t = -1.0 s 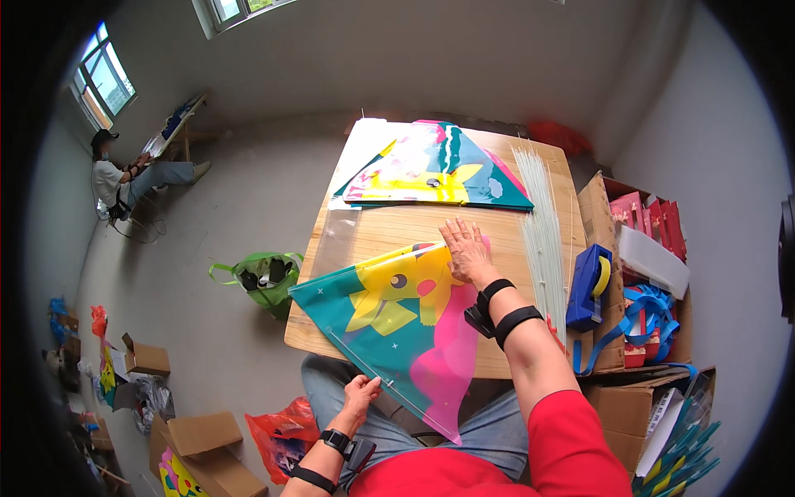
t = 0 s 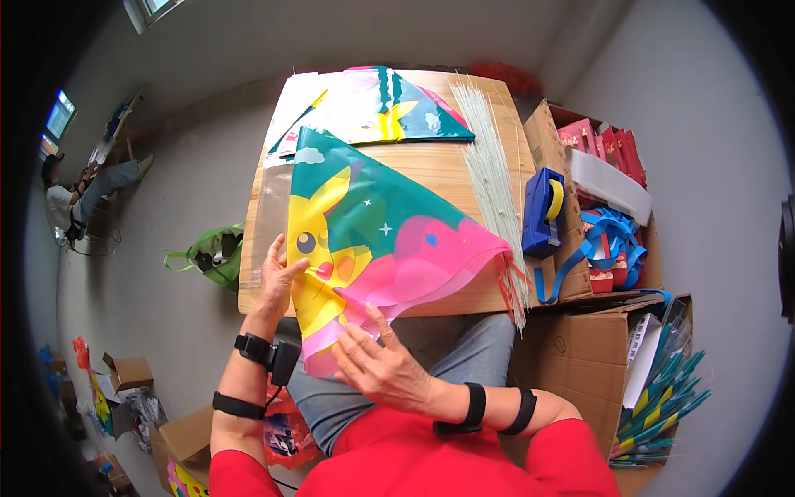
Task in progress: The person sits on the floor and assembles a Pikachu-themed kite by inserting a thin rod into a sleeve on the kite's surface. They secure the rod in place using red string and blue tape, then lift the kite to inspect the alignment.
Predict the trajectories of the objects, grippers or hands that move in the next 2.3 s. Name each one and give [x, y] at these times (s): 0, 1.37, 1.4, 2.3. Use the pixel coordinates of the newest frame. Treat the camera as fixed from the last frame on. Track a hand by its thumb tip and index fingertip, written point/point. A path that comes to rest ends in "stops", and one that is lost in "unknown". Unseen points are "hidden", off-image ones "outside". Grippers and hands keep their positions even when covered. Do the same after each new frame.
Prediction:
folded Pikachu kite: [373, 242] [338, 270] [338, 270] [349, 233]
left hand: [306, 261]/[283, 234] [267, 318]/[237, 315] [276, 319]/[259, 319] [292, 238]/[287, 204]
right hand: [347, 369]/[341, 342] [431, 289]/[433, 278] [429, 284]/[430, 269] [442, 265]/[453, 253]

